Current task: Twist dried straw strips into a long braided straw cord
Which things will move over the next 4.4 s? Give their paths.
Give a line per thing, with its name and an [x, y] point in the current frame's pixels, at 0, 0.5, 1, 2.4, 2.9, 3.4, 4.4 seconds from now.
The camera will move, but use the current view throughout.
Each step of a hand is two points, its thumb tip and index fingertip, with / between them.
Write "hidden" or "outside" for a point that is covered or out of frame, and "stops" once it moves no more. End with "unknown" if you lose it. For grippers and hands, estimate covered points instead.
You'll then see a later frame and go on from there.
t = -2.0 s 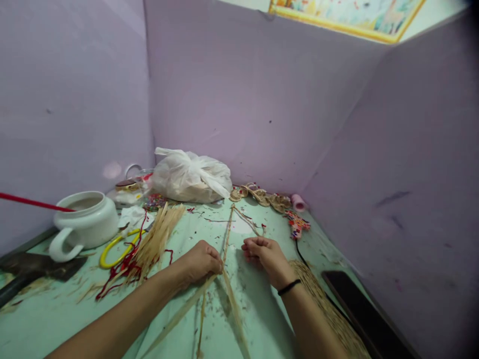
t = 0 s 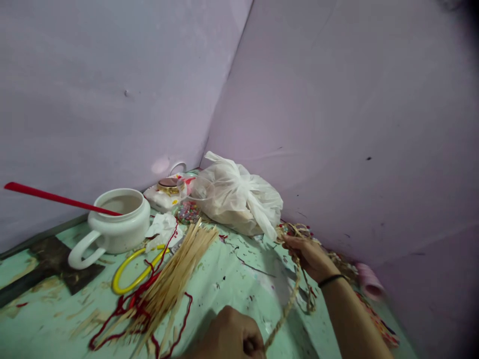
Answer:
braided straw cord: [292, 294] [312, 295] [310, 284] [307, 279] [308, 251] [298, 242] [296, 275]
left hand: [254, 354]/outside outside [236, 353]/outside [251, 234]/[244, 241] [245, 218]/[227, 223] [236, 208]/[227, 209] [281, 279]/[273, 288]
right hand: [282, 241]/[284, 244] [312, 251]/[322, 250] [320, 242]/[321, 246] [331, 269]/[341, 276] [337, 271]/[331, 269] [346, 277]/[341, 279] [298, 259]/[293, 264]

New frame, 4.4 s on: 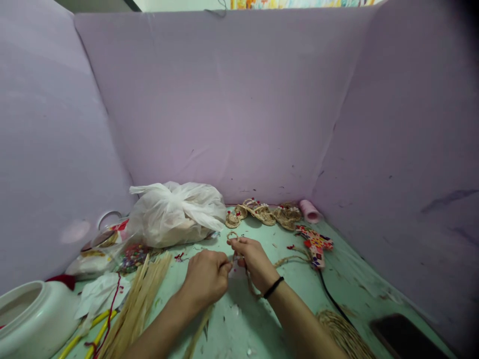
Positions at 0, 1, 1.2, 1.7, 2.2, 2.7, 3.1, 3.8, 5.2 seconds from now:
braided straw cord: [237, 254] [219, 253] [224, 251] [224, 260] [220, 262] [224, 255] [233, 241] stops
left hand: [227, 265]/[225, 278] [212, 252]/[213, 262] [222, 250]/[217, 260] [229, 255]/[222, 261] [219, 256]/[219, 259] [225, 251]/[226, 259] [231, 240]/[231, 249] [228, 249]/[227, 252] [231, 251]/[230, 255]
right hand: [230, 240]/[232, 246] [219, 254]/[216, 254] [232, 248]/[229, 250] [230, 256]/[224, 257] [223, 257]/[222, 261] [226, 249]/[228, 257] [234, 232]/[235, 229] [239, 245]/[237, 252] [249, 242]/[246, 243]

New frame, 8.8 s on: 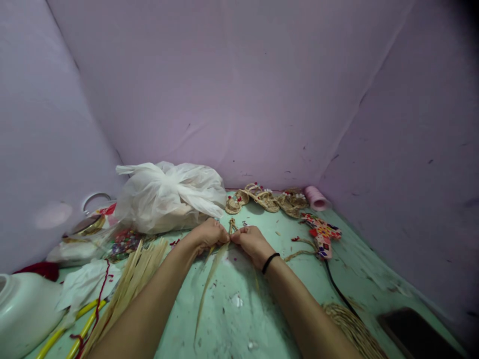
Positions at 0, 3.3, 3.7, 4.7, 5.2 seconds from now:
single dried straw strip: hidden hidden [240, 265] [254, 266] hidden
right hand: [232, 241]/[237, 243] [162, 245]/[161, 250] [225, 192]/[230, 198] [231, 241]/[230, 241] [232, 243]/[236, 244]

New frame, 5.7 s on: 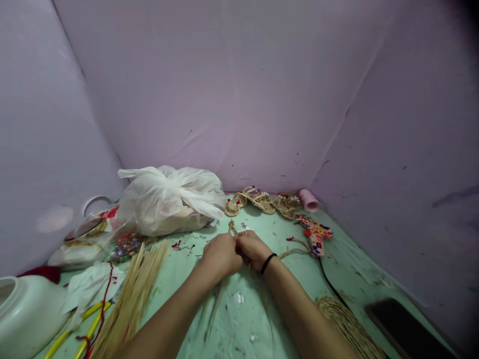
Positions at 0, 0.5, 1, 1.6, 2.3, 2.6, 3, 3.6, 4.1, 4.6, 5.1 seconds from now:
left hand: [231, 259]/[231, 258] [229, 244]/[231, 247] [229, 244]/[229, 245] [230, 240]/[223, 242] [229, 244]/[224, 244] [229, 244]/[223, 244] [228, 244]/[222, 244] [229, 244]/[224, 244] [226, 246]/[225, 249] unknown
right hand: [232, 247]/[236, 246] [232, 244]/[234, 247] [236, 247]/[230, 245] [233, 244]/[234, 244] [242, 254]/[234, 246] [254, 250]/[250, 248] [238, 251]/[233, 252] [232, 245]/[231, 242] [230, 246]/[232, 243] [235, 247]/[237, 245] [236, 248]/[234, 246]

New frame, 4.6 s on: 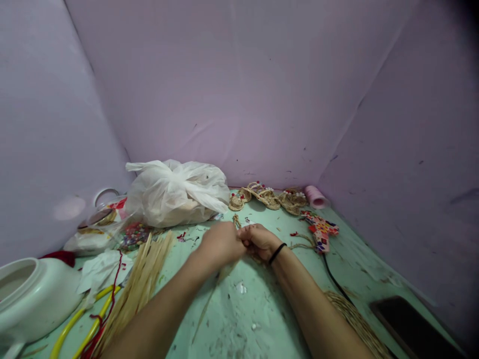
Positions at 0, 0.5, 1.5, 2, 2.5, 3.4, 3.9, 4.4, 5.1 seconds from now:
right hand: [238, 240]/[240, 237] [240, 241]/[238, 239] [240, 229]/[238, 229] [235, 241]/[240, 240] [240, 244]/[243, 242] [242, 243]/[244, 249] [235, 257]/[240, 265] [234, 242]/[235, 243] [236, 242]/[242, 243]

